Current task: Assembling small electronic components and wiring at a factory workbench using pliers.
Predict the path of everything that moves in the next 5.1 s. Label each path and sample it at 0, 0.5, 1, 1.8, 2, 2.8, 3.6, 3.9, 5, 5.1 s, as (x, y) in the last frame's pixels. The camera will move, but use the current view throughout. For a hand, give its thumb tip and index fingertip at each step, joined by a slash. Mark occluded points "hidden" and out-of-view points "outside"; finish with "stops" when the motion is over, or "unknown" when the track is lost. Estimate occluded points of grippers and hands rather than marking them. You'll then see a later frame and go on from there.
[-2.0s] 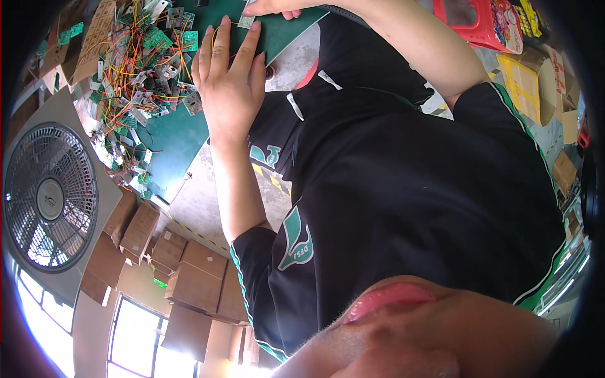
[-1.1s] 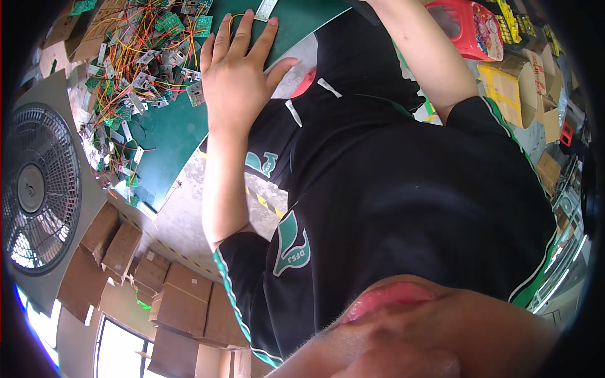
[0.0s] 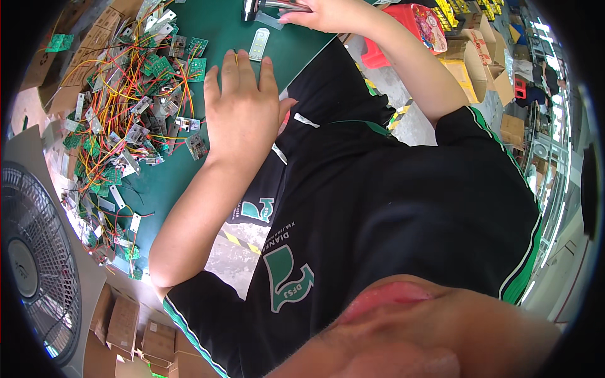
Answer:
small hammer with black grip: (302, 8) (305, 28) (308, 52) (311, 52) (312, 55) (305, 50) (310, 28) (313, 19) (293, 30) (293, 30)
white light module wired to a green circuit board: (258, 44) (258, 45) (255, 48) (257, 46) (258, 46) (254, 55) (255, 52) (273, 35) (288, 60) (287, 60)
left hand: (287, 98)/(266, 61) (280, 97)/(266, 61) (279, 92)/(266, 58) (277, 95)/(266, 61) (277, 95)/(267, 60) (276, 96)/(267, 60) (278, 94)/(266, 60) (273, 96)/(266, 55) (260, 87)/(265, 79) (259, 88)/(263, 78)
right hand: (288, 22)/(289, 6) outside (255, 27)/(267, 37) (263, 25)/(272, 36) (263, 26)/(273, 38) (296, 49)/(290, 35) (301, 43)/(298, 33) (294, 32)/(290, 30) (274, 33)/(286, 41) (274, 34)/(284, 42)

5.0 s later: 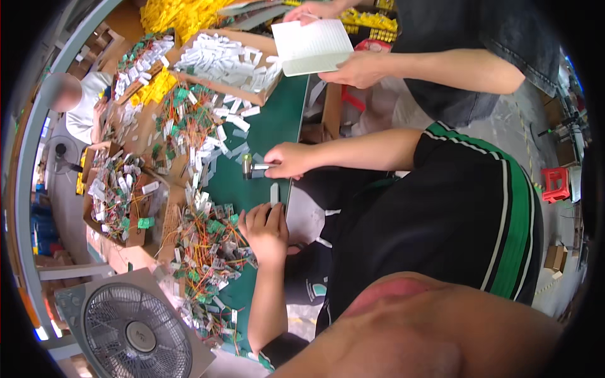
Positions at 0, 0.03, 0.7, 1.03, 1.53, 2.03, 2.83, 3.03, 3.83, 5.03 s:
small hammer with black grip: (276, 166) (276, 166) (280, 174) (281, 176) (245, 169) (243, 183) stops
white light module wired to a green circuit board: (275, 194) (275, 195) (272, 196) (264, 198) (256, 202) stops
left hand: (279, 213)/(279, 207) (279, 213)/(278, 207) (274, 214)/(272, 206) (268, 215)/(264, 209) (257, 219)/(255, 213) (252, 216)/(248, 209) (223, 133)/(156, 118) (220, 132)/(158, 121) (238, 146)/(190, 142) (267, 236)/(266, 235)
right hand: (267, 176)/(279, 175) (268, 177)/(278, 176) (274, 187)/(281, 184) (274, 191)/(274, 185) (242, 185)/(225, 168) (244, 187)/(235, 181) (244, 181)/(244, 177) (243, 182)/(242, 178) (241, 184)/(243, 181) (309, 228)/(320, 219)

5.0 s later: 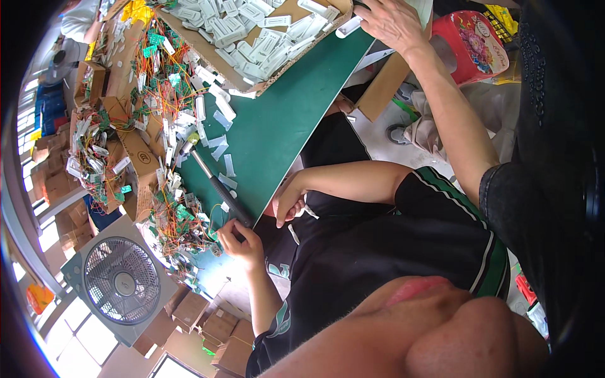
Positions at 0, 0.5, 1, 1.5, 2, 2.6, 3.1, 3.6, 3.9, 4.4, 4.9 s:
right hand: (278, 227)/(295, 221) (283, 227)/(295, 221) (285, 224)/(295, 218) (284, 222)/(294, 216) (283, 222)/(294, 216) (284, 221)/(294, 216) stops

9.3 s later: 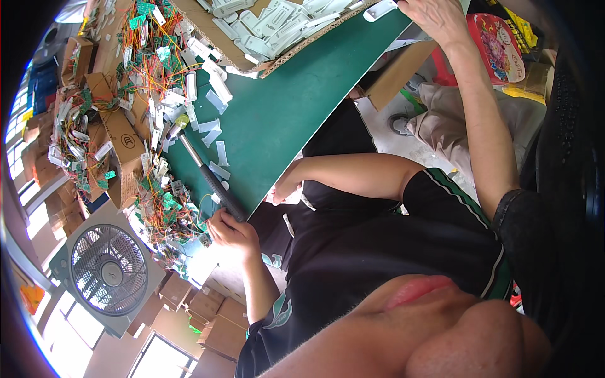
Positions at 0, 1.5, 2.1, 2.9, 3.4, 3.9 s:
small hammer with black grip: (205, 169) (205, 169) (205, 169) (213, 157) (216, 154) (207, 132)
left hand: (222, 214)/(222, 211) (223, 214)/(222, 210) (225, 208)/(225, 205) (252, 195)/(246, 195) stops
right hand: (278, 204)/(287, 204) (279, 205)/(289, 204) (285, 192)/(291, 191) (233, 165)/(248, 141) (240, 151)/(238, 144) (233, 149)/(221, 134)

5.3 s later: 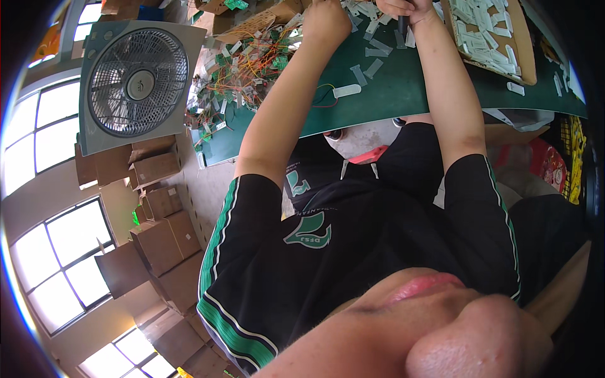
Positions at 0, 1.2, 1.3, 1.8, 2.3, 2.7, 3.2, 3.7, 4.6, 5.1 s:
small hammer with black grip: (404, 9) outside outside outside outside outside hidden hidden hidden hidden
white light module wired to a green circuit board: (347, 91) (347, 91) (347, 91) (347, 91) (347, 91) (347, 91) (347, 91) (347, 91) (327, 91) (316, 92)
white oblong plastic cover: hidden (333, 47) (331, 46) (342, 50) (346, 62) (347, 63) (358, 57) (360, 58) (352, 90) (358, 57)
left hand: (338, 10)/outside (335, 54)/(335, 54) (329, 50)/(333, 55) (332, 53)/(334, 53) (336, 60)/(333, 58) (334, 57)/(336, 55) (332, 57)/(333, 49) (349, 64)/(344, 53) (347, 94)/(345, 79) (321, 60)/(322, 74)

